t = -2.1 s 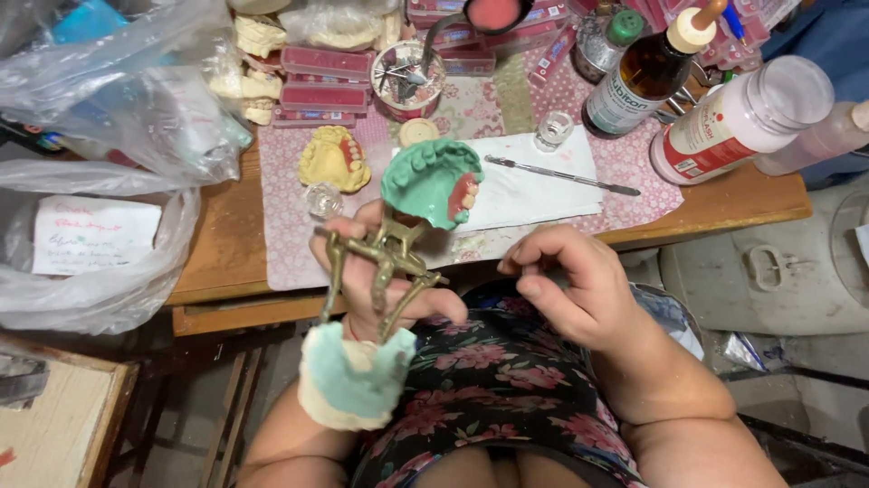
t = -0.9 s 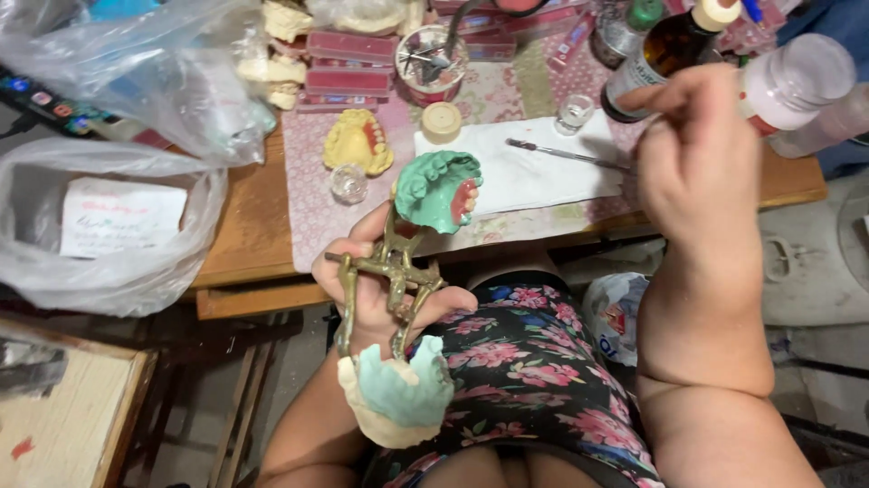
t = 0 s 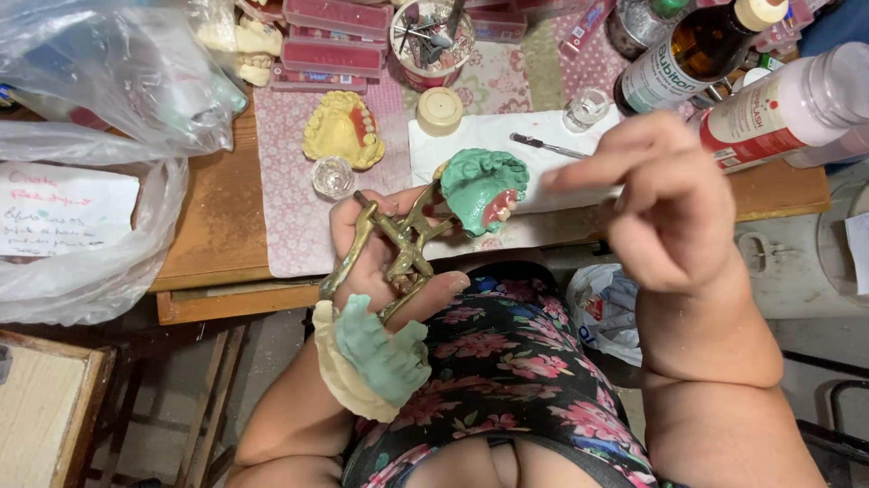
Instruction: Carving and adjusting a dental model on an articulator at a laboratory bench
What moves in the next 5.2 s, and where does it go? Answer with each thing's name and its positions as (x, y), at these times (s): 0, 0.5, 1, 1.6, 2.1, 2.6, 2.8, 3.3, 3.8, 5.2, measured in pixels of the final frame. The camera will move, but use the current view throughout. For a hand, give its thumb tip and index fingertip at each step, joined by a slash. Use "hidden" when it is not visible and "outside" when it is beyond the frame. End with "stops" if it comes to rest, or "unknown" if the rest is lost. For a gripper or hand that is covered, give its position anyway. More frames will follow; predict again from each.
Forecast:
brass articulator with green dental casts: (406, 251) (404, 251) (405, 251) (409, 251) (411, 248) (406, 248) (402, 249) (398, 250) (398, 254) (380, 249)
left hand: (458, 287)/(388, 213) (459, 286)/(388, 208) (458, 292)/(405, 195) (466, 288)/(400, 196) (466, 285)/(399, 197) (461, 283)/(391, 198) (453, 284)/(384, 203) (451, 288)/(385, 211) (451, 291)/(383, 216) (435, 290)/(361, 217)
right hand: (626, 199)/(637, 212) (575, 200)/(583, 210) (569, 201)/(572, 212) (550, 215)/(568, 209) (543, 217)/(556, 215) (561, 217)/(578, 218) (618, 198)/(664, 205) (604, 216)/(653, 225) (583, 235)/(620, 245) (590, 200)/(589, 212)

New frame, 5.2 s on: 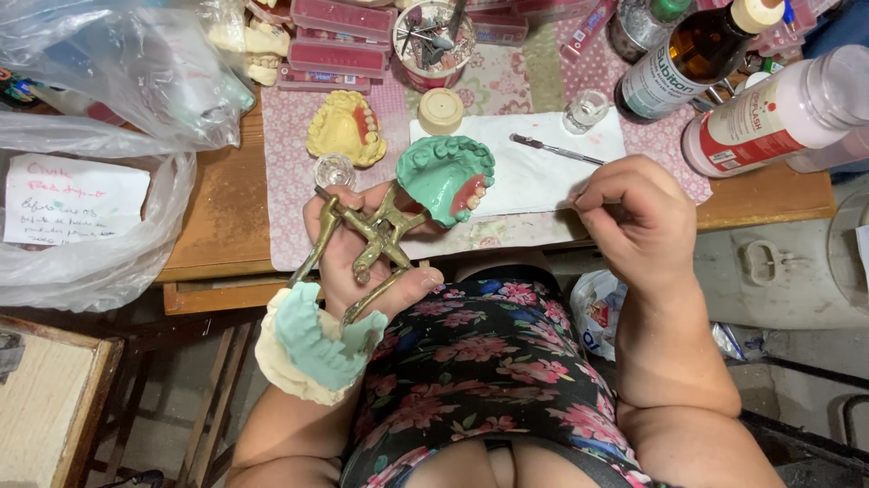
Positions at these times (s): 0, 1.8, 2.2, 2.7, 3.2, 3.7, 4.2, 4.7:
brass articulator with green dental casts: (376, 240) (390, 263) (416, 315) (441, 322) (452, 358) (456, 364) stops
left hand: (430, 282)/(359, 208) (342, 261)/(299, 192) (397, 295)/(374, 225) (434, 295)/(412, 262) (450, 349)/(431, 307) (443, 352)/(439, 314) (446, 348)/(440, 314) (444, 354)/(433, 321)
right hand: (586, 196)/(585, 207) (500, 426)/(458, 307) (548, 427)/(491, 330) (514, 431)/(503, 319) (460, 464)/(494, 352) (453, 451)/(497, 356) (453, 451)/(497, 355) (449, 444)/(495, 358)

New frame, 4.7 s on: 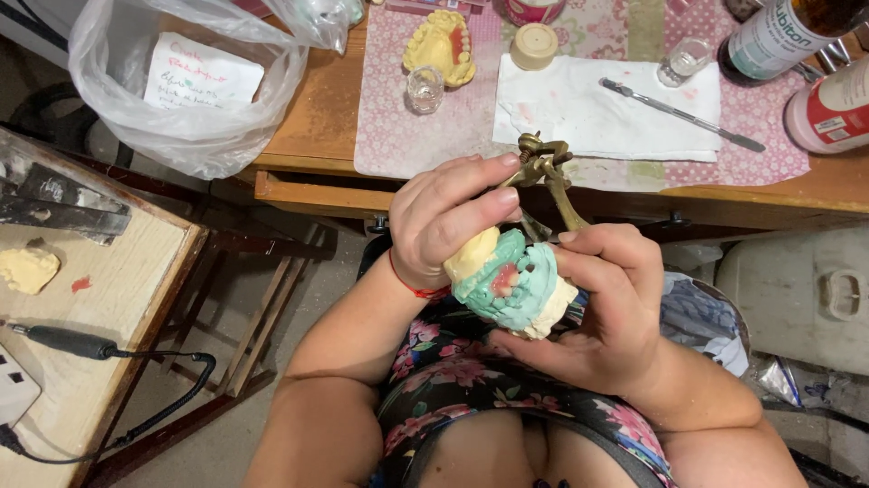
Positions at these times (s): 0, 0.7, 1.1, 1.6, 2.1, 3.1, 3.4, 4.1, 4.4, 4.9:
brass articulator with green dental casts: (512, 253) (508, 238) (476, 220) (452, 216) (446, 213) (494, 225) (503, 213) (275, 100) (281, 36) (297, 27)
left hand: (509, 234)/(507, 196) (484, 199)/(505, 172) (465, 169)/(462, 117) (453, 171)/(433, 81) (442, 162)/(429, 85) (478, 184)/(509, 153) (452, 178)/(493, 140) (347, 183)/(267, 100) (323, 113)/(268, 35) (325, 145)/(248, 46)
right hand: (492, 336)/(554, 257) (499, 339)/(543, 230) (533, 327)/(518, 249) (536, 342)/(504, 269) (532, 327)/(490, 244) (506, 301)/(528, 229) (484, 299)/(544, 229) (404, 200)/(398, 141) (536, 124)/(537, 118) (661, 139)/(673, 166)

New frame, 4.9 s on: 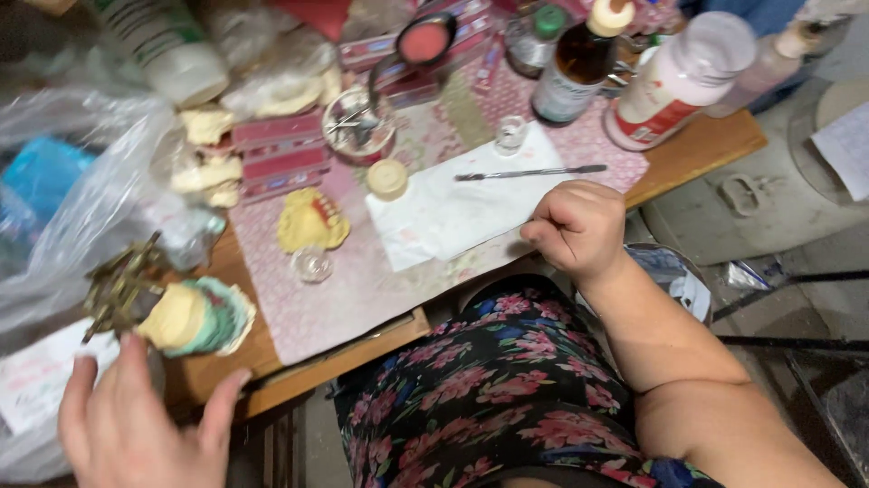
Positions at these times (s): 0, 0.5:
left hand: (248, 373)/(132, 339) (575, 168)/(554, 67)
right hand: (524, 228)/(548, 229) (640, 32)/outside

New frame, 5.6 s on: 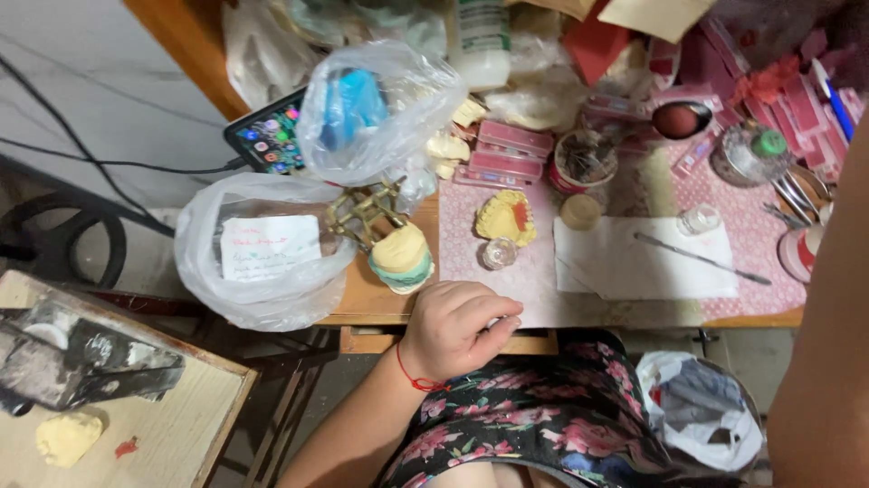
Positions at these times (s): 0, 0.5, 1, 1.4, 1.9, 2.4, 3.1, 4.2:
white powder jar with red label: (798, 252) (798, 252) (798, 252) (798, 252) (798, 252) outside outside outside
white jar lid: hidden hidden outside outside hidden hidden (845, 218) (808, 330)
left hand: (515, 317)/(521, 311) (527, 324)/(529, 316) (576, 349)/(577, 346) (595, 369)/(594, 362) (611, 382)/(607, 373) (749, 389)/(742, 369) (760, 368)/(742, 264) (752, 406)/(762, 309)

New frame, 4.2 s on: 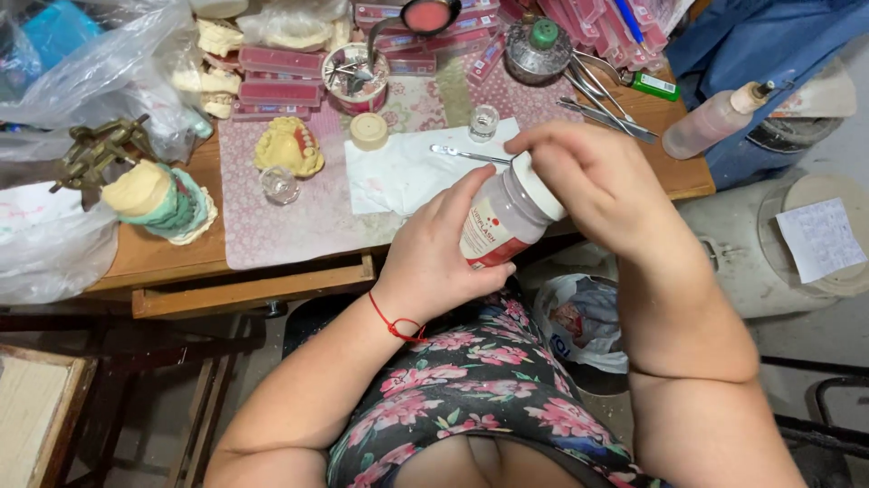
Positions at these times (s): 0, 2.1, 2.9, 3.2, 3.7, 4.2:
yellow dental model with pink wax and teeth: (288, 146) (288, 146) (288, 146) (288, 146) (303, 145) (140, 161)
left hand: (507, 271)/(492, 173) (202, 270)/(175, 255) (219, 255)/(205, 239) (222, 169)/(218, 132) (245, 129)/(269, 120) (42, 219)/(33, 211)

